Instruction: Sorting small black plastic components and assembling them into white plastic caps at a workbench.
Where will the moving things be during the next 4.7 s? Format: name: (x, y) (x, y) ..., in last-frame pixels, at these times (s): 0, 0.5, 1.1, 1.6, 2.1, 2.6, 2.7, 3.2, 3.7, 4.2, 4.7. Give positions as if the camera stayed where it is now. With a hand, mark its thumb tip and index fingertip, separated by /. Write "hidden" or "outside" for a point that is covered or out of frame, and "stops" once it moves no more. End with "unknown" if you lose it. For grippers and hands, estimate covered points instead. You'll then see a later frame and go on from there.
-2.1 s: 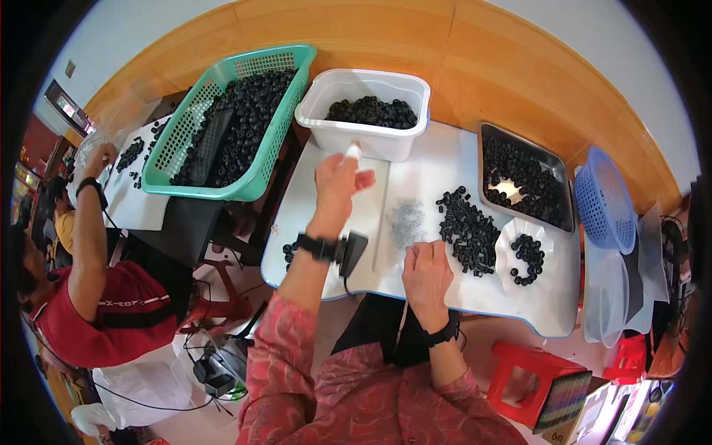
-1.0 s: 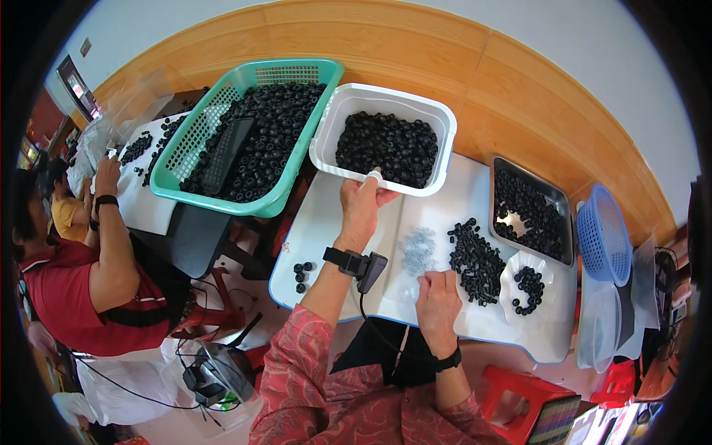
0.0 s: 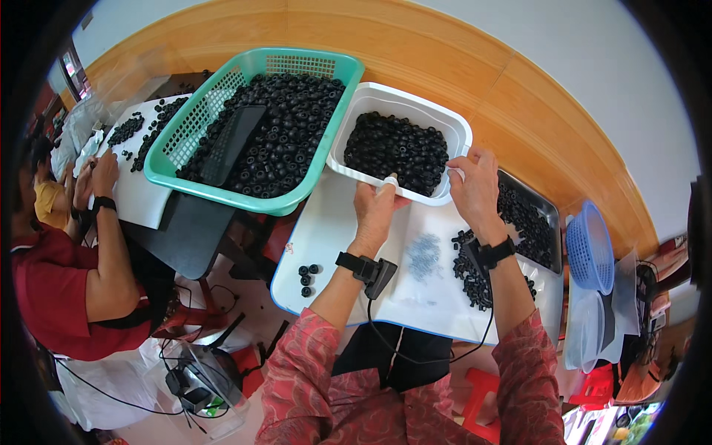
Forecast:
left hand: (392, 179)/(395, 178) (394, 180)/(390, 177) (399, 180)/(392, 180) (399, 179)/(391, 180) (398, 182)/(388, 175) (399, 183)/(388, 180) (399, 183)/(387, 181) (397, 183)/(390, 181) (397, 185)/(386, 179) (396, 190)/(389, 181) (395, 195)/(387, 181)
right hand: (456, 174)/(454, 165) (448, 174)/(446, 168) (447, 173)/(447, 166) (445, 172)/(445, 167) (450, 164)/(450, 161) (442, 167)/(442, 169) (438, 170)/(438, 172) (434, 171)/(432, 175) (380, 157)/(379, 154) (361, 153)/(358, 151) (359, 163)/(361, 161)

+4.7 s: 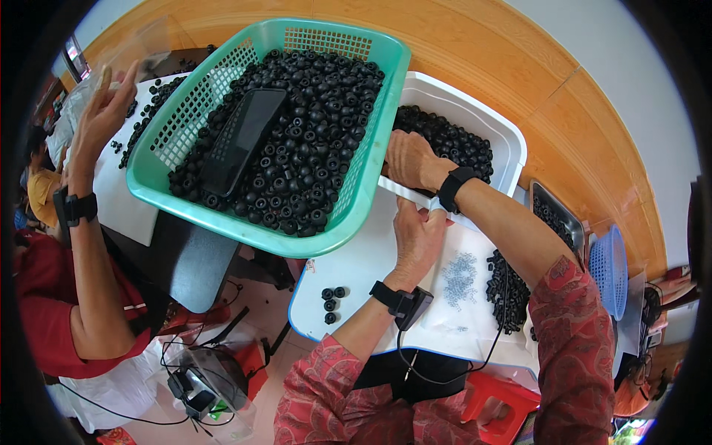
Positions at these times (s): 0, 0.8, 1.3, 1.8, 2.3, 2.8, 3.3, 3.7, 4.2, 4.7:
right hand: (391, 164)/(392, 160) (420, 185)/(412, 179) (430, 191)/(421, 179) (406, 181)/(399, 174) (438, 161)/(438, 161) (480, 144)/(473, 141) (477, 199)/(452, 202) (459, 150)/(410, 134) (486, 159)/(456, 153) (476, 195)/(446, 192)

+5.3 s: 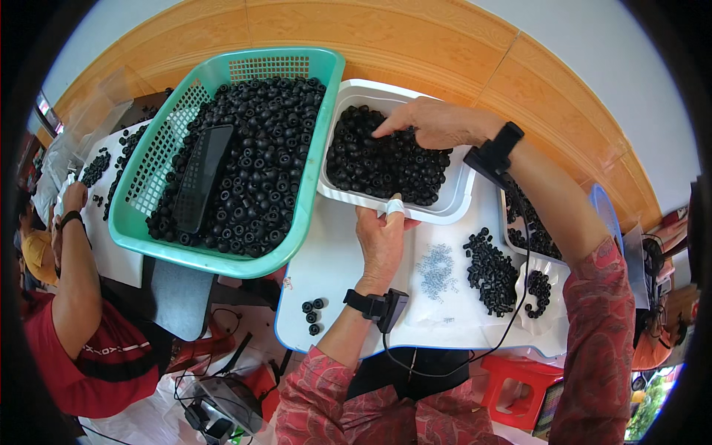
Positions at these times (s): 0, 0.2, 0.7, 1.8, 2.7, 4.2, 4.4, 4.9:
right hand: (423, 136)/(375, 137) (450, 164)/(439, 176) (430, 185)/(409, 188) (446, 195)/(444, 200) (436, 193)/(433, 193) (428, 197)/(428, 194) (433, 192)/(435, 189) (436, 186)/(438, 186)

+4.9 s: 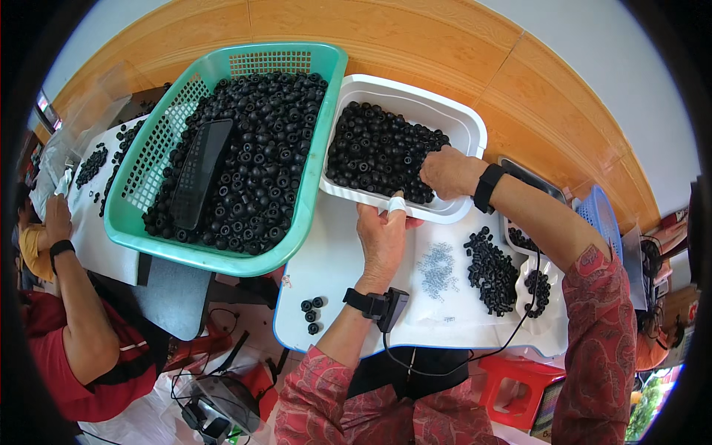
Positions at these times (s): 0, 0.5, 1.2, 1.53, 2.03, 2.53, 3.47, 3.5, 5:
tiny metal spring: hidden hidden hidden hidden hidden (470, 284) (463, 317) (464, 320) (489, 322)
left hand: (402, 199)/(389, 194) (402, 197)/(389, 192) (398, 196)/(389, 193) (403, 198)/(391, 193) (391, 198)/(388, 189) (401, 166)/(398, 162) (447, 331)/(460, 317) (447, 334)/(459, 320) (443, 344)/(449, 337)
right hand: (438, 184)/(439, 184) (442, 188)/(439, 186) (463, 217)/(454, 213) (464, 236)/(464, 235) (479, 270)/(474, 265) (475, 290)/(471, 283) (466, 330)/(467, 311) (465, 334)/(466, 315) (490, 327)/(494, 321)

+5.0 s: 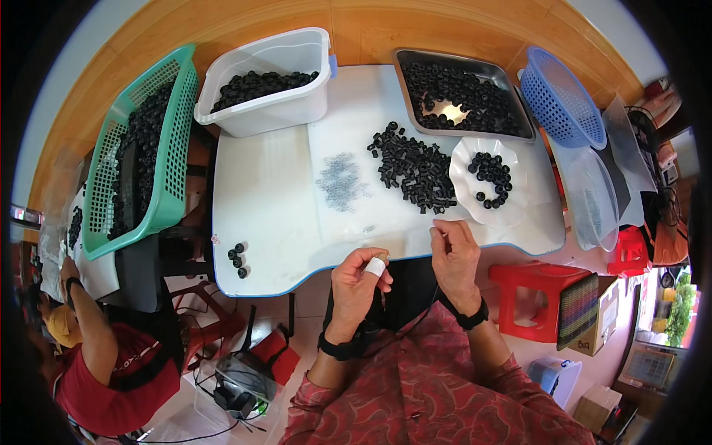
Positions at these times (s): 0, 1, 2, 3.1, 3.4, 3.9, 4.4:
tiny metal spring: (433, 225) hidden (486, 232) (445, 242) (419, 252) (397, 258) (383, 263)
round black plastic cap: hidden hidden hidden (420, 244) (397, 249) (381, 259) (378, 261)
left hand: (378, 260)/(385, 252) (387, 251)/(394, 247) (473, 208)/(484, 197) (421, 255)/(421, 235) (394, 259)/(397, 239) (371, 263)/(380, 247) (366, 266)/(374, 250)
right hand: (437, 231)/(438, 222) (425, 221)/(426, 215) (486, 242)/(490, 233) (448, 251)/(449, 243) (427, 259)/(426, 249) (405, 264)/(401, 253) (391, 268)/(386, 258)

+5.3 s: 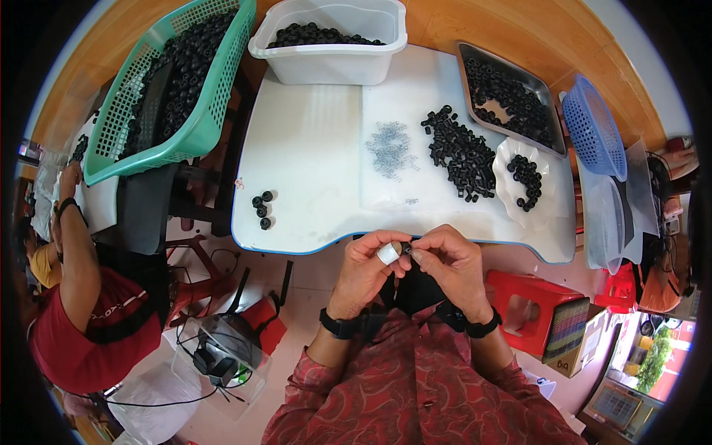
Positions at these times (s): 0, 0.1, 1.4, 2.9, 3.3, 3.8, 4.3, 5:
round black plastic cap: (406, 248) (404, 246) (413, 241) (409, 235) (408, 235) (409, 238) (410, 237) (419, 239)
left hand: (395, 247)/(406, 236) (393, 245)/(405, 234) (404, 248)/(412, 227) (397, 234)/(411, 224) (396, 234)/(410, 225) (402, 238)/(412, 228) (404, 237)/(412, 227) (413, 242)/(421, 226)
right hand: (419, 253)/(417, 247) (419, 253)/(417, 246) (423, 245)/(422, 239) (419, 242)/(420, 237) (417, 245)/(418, 240) (421, 247)/(422, 243) (477, 207)/(479, 199) (474, 207)/(478, 198)

